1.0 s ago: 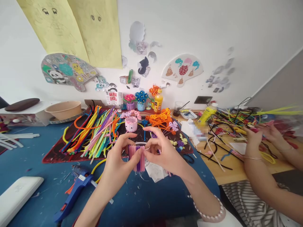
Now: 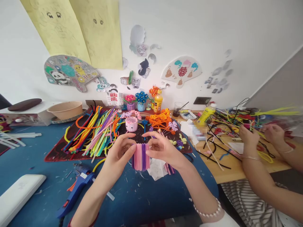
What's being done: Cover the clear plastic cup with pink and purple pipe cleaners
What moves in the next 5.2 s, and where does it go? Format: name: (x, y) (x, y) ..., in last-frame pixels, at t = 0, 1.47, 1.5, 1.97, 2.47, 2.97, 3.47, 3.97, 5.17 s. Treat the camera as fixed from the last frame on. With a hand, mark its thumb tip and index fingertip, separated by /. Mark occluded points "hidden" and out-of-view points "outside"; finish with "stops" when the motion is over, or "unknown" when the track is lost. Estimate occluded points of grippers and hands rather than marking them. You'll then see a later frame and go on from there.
clear plastic cup with pink and purple stripes: (141, 156) (143, 153) (143, 153) (142, 153) (143, 149) (145, 155) (144, 160) (144, 157) (143, 170)
left hand: (137, 144)/(136, 137) (144, 148)/(139, 134) (144, 148)/(138, 134) (141, 142)/(137, 132) (144, 153)/(139, 132) (143, 152)/(140, 134) (142, 155)/(138, 137) (141, 152)/(136, 136) (143, 162)/(136, 146)

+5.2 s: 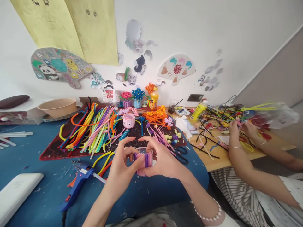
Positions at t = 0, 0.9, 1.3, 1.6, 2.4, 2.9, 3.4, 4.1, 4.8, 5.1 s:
clear plastic cup with pink and purple stripes: (143, 161) (134, 151) (132, 147) (131, 144) (133, 143) (135, 143) (135, 143) (135, 144) (140, 141) (141, 141)
left hand: (143, 154)/(135, 140) (136, 141)/(128, 130) (134, 136)/(127, 129) (133, 134)/(125, 127) (136, 133)/(128, 126) (137, 133)/(128, 126) (138, 132)/(129, 126) (137, 133)/(128, 128) (138, 136)/(130, 128) (140, 138)/(131, 128)
right hand: (138, 177)/(138, 142) (135, 154)/(134, 132) (134, 143)/(134, 130) (132, 155)/(131, 130) (136, 139)/(140, 142) (137, 139)/(141, 141) (139, 150)/(141, 143) (139, 160)/(141, 144) (148, 145)/(137, 140) (146, 142)/(138, 142)

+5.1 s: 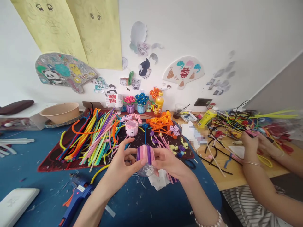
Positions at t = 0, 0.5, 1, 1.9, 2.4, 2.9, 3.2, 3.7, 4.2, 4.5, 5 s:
clear plastic cup with pink and purple stripes: (146, 160) (146, 159) (148, 160) (147, 156) (151, 157) (149, 156) (146, 154) (150, 155) (147, 156) (137, 148) (140, 147)
left hand: (145, 157)/(134, 141) (147, 159)/(135, 139) (148, 162)/(136, 139) (146, 157)/(138, 152) (151, 160)/(141, 153) (147, 161)/(140, 149) (145, 162)/(136, 146) (142, 166)/(147, 153) (147, 158)/(135, 144) (138, 151)/(128, 138) (130, 152)/(126, 140)
right hand: (151, 164)/(142, 159) (150, 163)/(142, 158) (152, 166)/(146, 162) (156, 164)/(149, 159) (149, 166)/(153, 147) (148, 164)/(152, 146) (148, 168)/(154, 146) (151, 167)/(154, 146) (143, 162)/(158, 144) (166, 160)/(166, 150) (169, 161)/(167, 159)

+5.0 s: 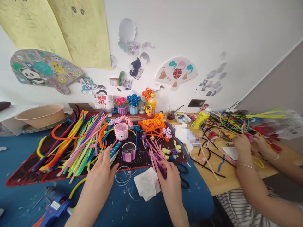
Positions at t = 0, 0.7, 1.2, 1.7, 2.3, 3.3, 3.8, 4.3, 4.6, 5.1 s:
pink pipe cleaner: hidden (158, 154) (129, 181) (126, 224) (127, 220) (133, 175) (136, 170) (139, 173) stops
left hand: (115, 160)/(113, 147) (144, 175)/(144, 168) (135, 183)/(136, 180) (120, 216)/outside outside (131, 182)/(131, 177) (130, 181)/(132, 174) (128, 188)/(134, 178) (133, 181)/(134, 173) (124, 176)/(124, 182)
right hand: (159, 167)/(158, 165) (161, 164)/(160, 168) (154, 179)/(153, 182) (144, 193)/(143, 200) (124, 214)/(125, 209) (136, 165)/(137, 178) (140, 162)/(140, 173) (143, 164)/(144, 175) (142, 164)/(142, 176) (147, 164)/(146, 173)

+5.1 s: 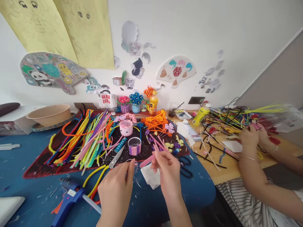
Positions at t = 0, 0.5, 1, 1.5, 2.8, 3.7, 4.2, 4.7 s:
pink pipe cleaner: (148, 161) (139, 164) (139, 164) (139, 164) (139, 173) (139, 170) (139, 170) (139, 164)
left hand: (134, 163)/(133, 169) (137, 164)/(138, 165) (134, 166)/(136, 169) (133, 166)/(137, 170) (140, 176)/(140, 180) (138, 171)/(139, 170) (136, 170)/(137, 171) (127, 156)/(127, 166)
right hand: (154, 150)/(153, 160) (142, 164)/(139, 166) (142, 165)/(141, 171) (143, 163)/(143, 170) (142, 173)/(142, 182) (140, 172)/(140, 180) (139, 172)/(139, 180) (141, 164)/(140, 170)

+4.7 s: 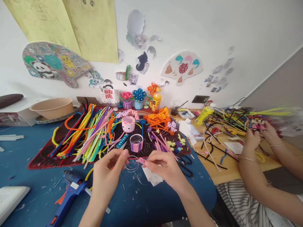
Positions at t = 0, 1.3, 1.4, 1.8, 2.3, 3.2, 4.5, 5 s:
pink pipe cleaner: (142, 161) (139, 156) (139, 156) (138, 157) (135, 158) (137, 165) (138, 183) (135, 170)
left hand: (130, 153)/(129, 163) (145, 159)/(144, 164) (145, 160)/(143, 166) (145, 159)/(143, 168) (139, 156)/(140, 160) (144, 171)/(142, 177) (141, 184)/(142, 190) (136, 167)/(136, 168)
right hand: (144, 162)/(142, 168) (144, 158)/(145, 162) (144, 159)/(145, 164) (142, 161)/(148, 167) (145, 155)/(144, 162) (141, 174)/(144, 175) (147, 191)/(148, 192) (137, 175)/(142, 176)

